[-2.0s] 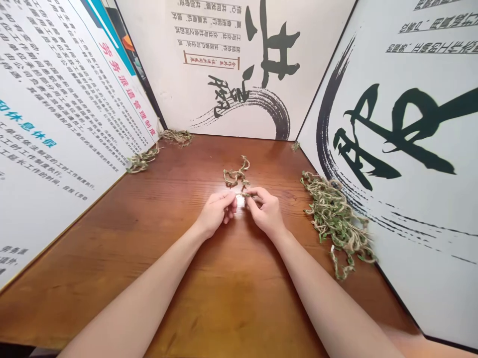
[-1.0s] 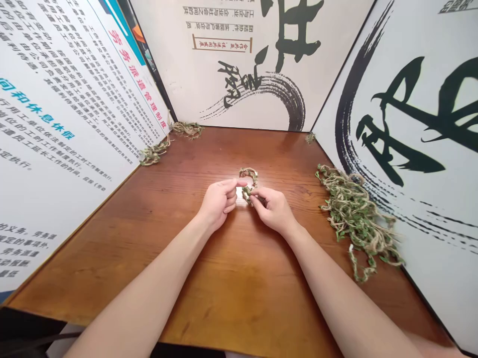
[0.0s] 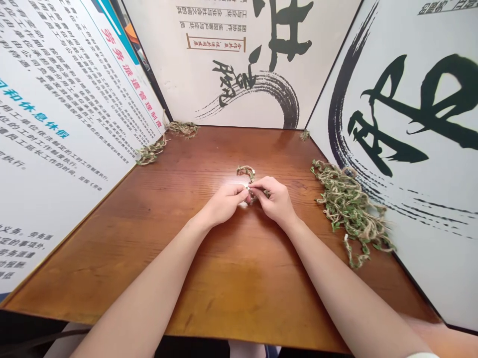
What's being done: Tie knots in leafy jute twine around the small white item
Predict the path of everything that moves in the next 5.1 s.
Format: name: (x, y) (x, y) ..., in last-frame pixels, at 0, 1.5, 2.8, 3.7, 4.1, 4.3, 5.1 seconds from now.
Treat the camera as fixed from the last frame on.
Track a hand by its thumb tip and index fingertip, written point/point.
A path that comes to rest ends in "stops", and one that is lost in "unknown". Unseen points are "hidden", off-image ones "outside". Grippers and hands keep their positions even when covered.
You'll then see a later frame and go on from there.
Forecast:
left hand: (252, 192)/(249, 203) (248, 186)/(246, 194) (247, 197)/(244, 210) (246, 191)/(241, 202) (246, 189)/(243, 200) (244, 190)/(239, 200) (246, 189)/(246, 192)
right hand: (252, 189)/(249, 191) (248, 196)/(250, 202) (251, 206)/(256, 209) (257, 188)/(253, 187) (250, 193)/(242, 196) (247, 195)/(243, 196) (249, 193)/(251, 196)

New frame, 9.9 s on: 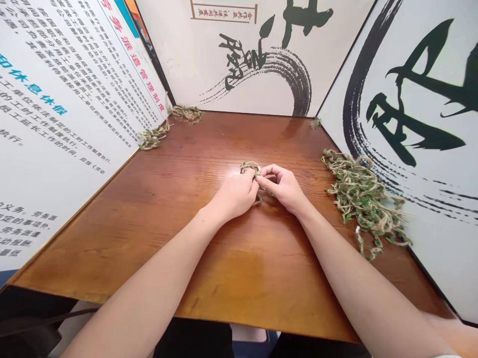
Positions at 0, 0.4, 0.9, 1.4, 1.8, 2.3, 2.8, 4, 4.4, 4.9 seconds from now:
leafy jute twine strand with small white piece: (255, 180) (254, 181) (255, 180) (255, 180) (255, 181) (255, 179) (259, 177) (261, 173) (261, 175) (260, 168)
left hand: (255, 180)/(254, 186) (249, 183)/(250, 184) (252, 181)/(252, 187) (250, 178)/(250, 183) (249, 177)/(249, 181) (247, 176)/(247, 183) (242, 172)/(242, 181) (233, 167)/(232, 177) (228, 164)/(228, 174) (219, 161)/(220, 171)
right hand: (254, 180)/(261, 180) (255, 180)/(260, 186) (262, 181)/(262, 187) (258, 178)/(263, 179) (264, 175)/(265, 171) (267, 175)/(274, 160) (270, 164)/(277, 177) (272, 160)/(281, 171) (259, 185)/(256, 168) (281, 173)/(278, 159)

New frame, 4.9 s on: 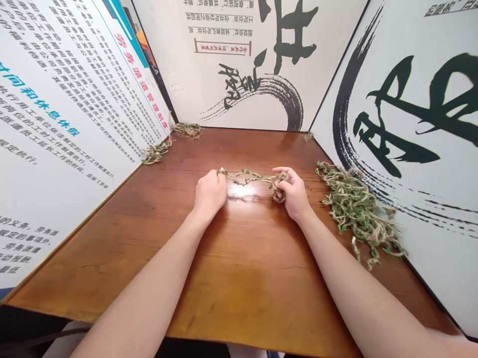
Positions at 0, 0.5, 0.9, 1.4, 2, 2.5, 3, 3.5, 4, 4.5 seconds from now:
left hand: (219, 175)/(219, 185) (216, 173)/(217, 183) (244, 184)/(242, 195) (240, 180)/(237, 192) (261, 188)/(260, 201) (260, 189)/(255, 203) (258, 193)/(255, 203) stops
right hand: (278, 186)/(274, 172) (293, 182)/(300, 169) (249, 192)/(250, 196) (273, 177)/(279, 168) (258, 182)/(258, 192) (261, 180)/(257, 184) (264, 178)/(259, 181) (267, 176)/(262, 179) (268, 174)/(264, 177) (269, 174)/(266, 176)

